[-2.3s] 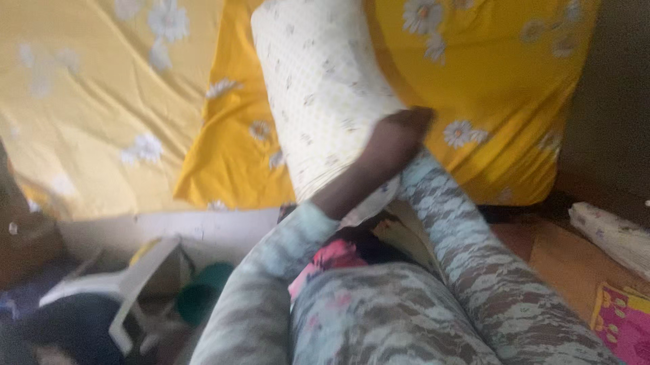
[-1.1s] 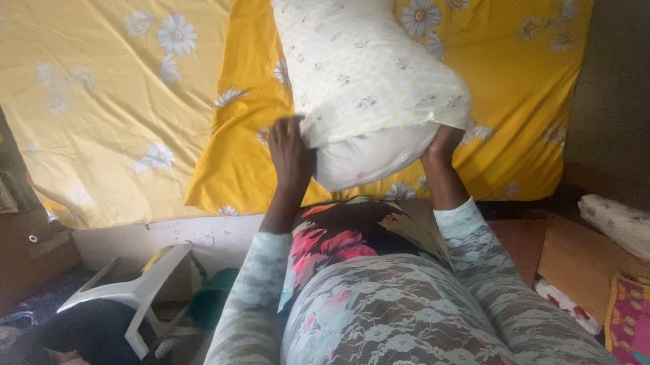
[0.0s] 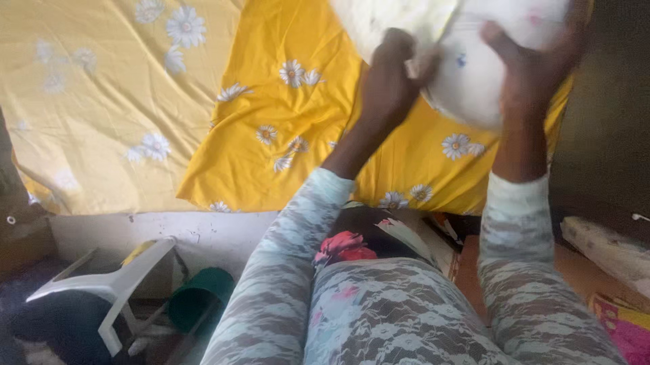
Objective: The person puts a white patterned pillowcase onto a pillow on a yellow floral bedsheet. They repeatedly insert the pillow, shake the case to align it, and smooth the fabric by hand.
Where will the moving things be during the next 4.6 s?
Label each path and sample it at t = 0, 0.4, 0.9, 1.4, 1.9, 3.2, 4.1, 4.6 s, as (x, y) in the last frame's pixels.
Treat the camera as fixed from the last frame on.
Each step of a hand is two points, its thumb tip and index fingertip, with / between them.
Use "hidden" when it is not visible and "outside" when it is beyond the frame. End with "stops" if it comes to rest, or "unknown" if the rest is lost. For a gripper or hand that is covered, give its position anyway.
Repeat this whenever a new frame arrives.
white patterned pillowcase: (391, 22) (471, 59) (391, 103) (400, 110) (385, 102) (351, 112) (350, 113) (303, 164)
white pillow: (493, 61) (541, 147) (437, 222) (463, 200) (436, 209) hidden hidden hidden
left hand: (436, 56)/(412, 49) (473, 137)/(465, 124) (520, 167)/(505, 164) (442, 186)/(429, 182) (430, 164)/(406, 125) (422, 175)/(432, 139) (423, 245)/(429, 229) (398, 176)/(397, 174)
right hand: (530, 18)/outside (589, 136)/(621, 113) (478, 163)/(497, 142) (466, 168)/(479, 136) (435, 149)/(442, 127) (398, 138)/(400, 126) (439, 123)/(433, 115) (397, 161)/(395, 158)

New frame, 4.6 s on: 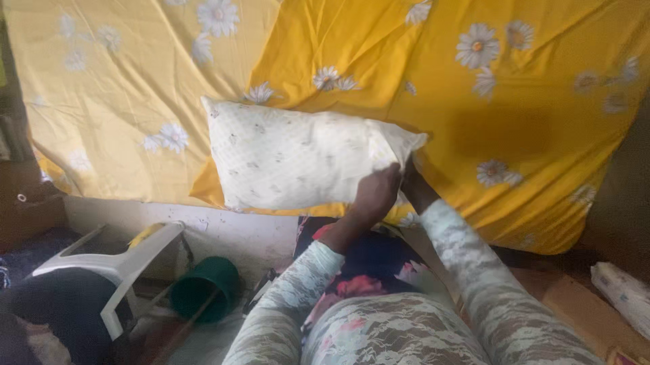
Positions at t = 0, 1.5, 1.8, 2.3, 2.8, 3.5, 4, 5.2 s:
white patterned pillowcase: (303, 157) (321, 181) (318, 181) (320, 182) (317, 176) (366, 160) (356, 169) (324, 167)
left hand: (398, 176)/(397, 174) (374, 191)/(361, 158) (328, 178)/(309, 155) (292, 182)/(264, 160) (290, 170)/(264, 149) (258, 203)/(249, 196) (264, 199)/(246, 206) (361, 181)/(356, 154)
right hand: (397, 162)/(393, 159) (372, 172)/(393, 155) (377, 162)/(403, 133) (382, 173)/(407, 154) (406, 153)/(415, 149) (467, 217)/(471, 218) (465, 198)/(462, 199) (364, 186)/(380, 162)

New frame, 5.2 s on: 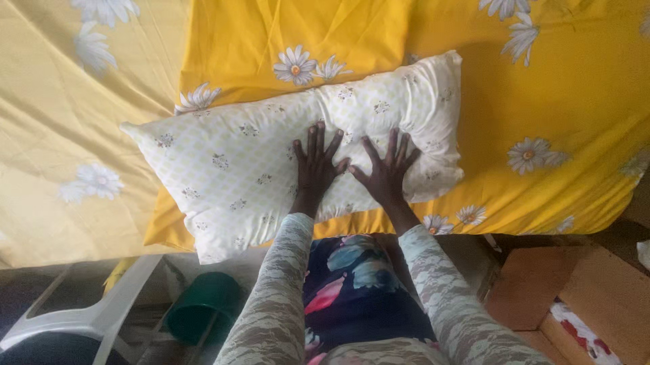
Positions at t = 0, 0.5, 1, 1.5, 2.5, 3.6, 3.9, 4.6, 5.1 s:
white patterned pillowcase: (305, 154) (312, 156) (325, 145) (324, 151) (320, 145) (318, 146) (318, 142) (315, 140) (299, 118)
left hand: (348, 162)/(338, 134) (349, 164)/(339, 137) (325, 157)/(302, 130) (303, 155)/(269, 133) (250, 156)/(207, 146) (241, 135)/(216, 114) (241, 135)/(215, 115) (235, 130)/(198, 112) (260, 153)/(230, 139)
right hand: (352, 168)/(366, 140) (356, 151)/(378, 116) (360, 130)/(381, 91) (368, 138)/(393, 110) (307, 147)/(313, 121) (251, 143)/(238, 122) (252, 143)/(242, 121) (254, 148)/(245, 126) (251, 121)/(242, 95)

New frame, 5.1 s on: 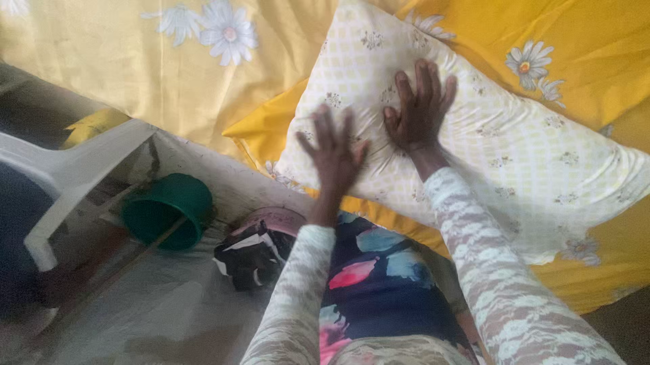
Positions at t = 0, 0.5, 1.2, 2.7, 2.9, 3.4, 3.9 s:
white patterned pillowcase: (452, 142) (461, 136) (439, 143) (390, 185) (336, 202) (313, 218) (279, 229)
left hand: (369, 142)/(351, 111) (356, 132)/(338, 108) (392, 225)/(382, 220) (427, 286)/(426, 274) (393, 285)/(369, 276) (338, 323)/(333, 316) (313, 333)/(309, 326)
right hand: (387, 106)/(401, 75) (383, 105)/(397, 72) (566, 217)/(607, 195) (443, 305)/(444, 279) (389, 310)/(387, 283) (361, 255)/(360, 244) (349, 228)/(346, 211)

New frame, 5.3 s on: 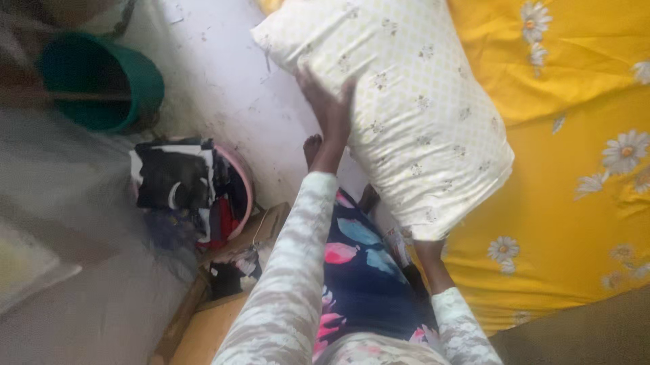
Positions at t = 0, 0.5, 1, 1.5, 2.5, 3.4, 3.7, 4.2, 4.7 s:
white patterned pillowcase: (401, 101) (406, 107) (413, 102) (418, 94) (422, 99) (421, 101) (417, 101) (416, 104) (406, 99)
left hand: (350, 87)/(306, 73) (298, 63)/(283, 55) (310, 85)/(315, 77) (336, 86)/(333, 80) (314, 76)/(317, 66) (318, 65)/(312, 60) (326, 68)/(308, 65) (323, 67)/(304, 48) (328, 50)/(319, 48)
right hand: (413, 224)/(421, 210) (455, 208)/(450, 200) (442, 159)/(448, 152) (356, 75)/(358, 69) (362, 37)/(367, 37) (360, 51)/(366, 51) (352, 49)/(360, 50) (347, 62)/(351, 58) (366, 134)/(365, 128)

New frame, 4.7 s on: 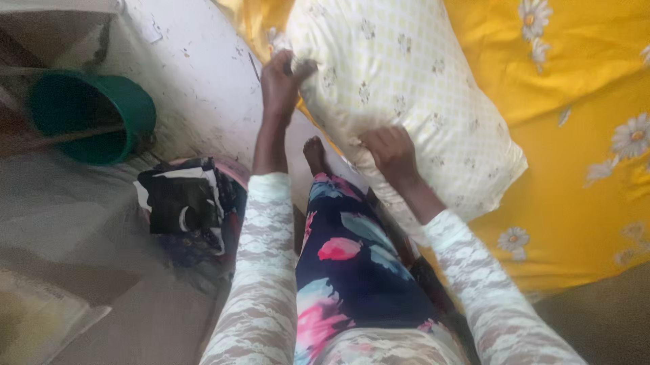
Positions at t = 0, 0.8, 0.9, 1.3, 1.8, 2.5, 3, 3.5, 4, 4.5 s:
white patterned pillowcase: (401, 96) (398, 101) (398, 102) (396, 103) (404, 103) (389, 99) (380, 100) (369, 89) (376, 83) (376, 71)
left hand: (314, 63)/(304, 62) (308, 57)/(293, 50) (305, 55)/(293, 50) (296, 53)/(290, 46) unknown
right hand: (364, 143)/(362, 138) (383, 174)/(378, 163) (382, 176)/(381, 169) (390, 190)/(389, 184) (390, 211)/(388, 204) (417, 221)/(417, 213) (415, 218)/(412, 207) (477, 204)/(458, 195) (508, 156)/(503, 156) (502, 183)/(508, 183)

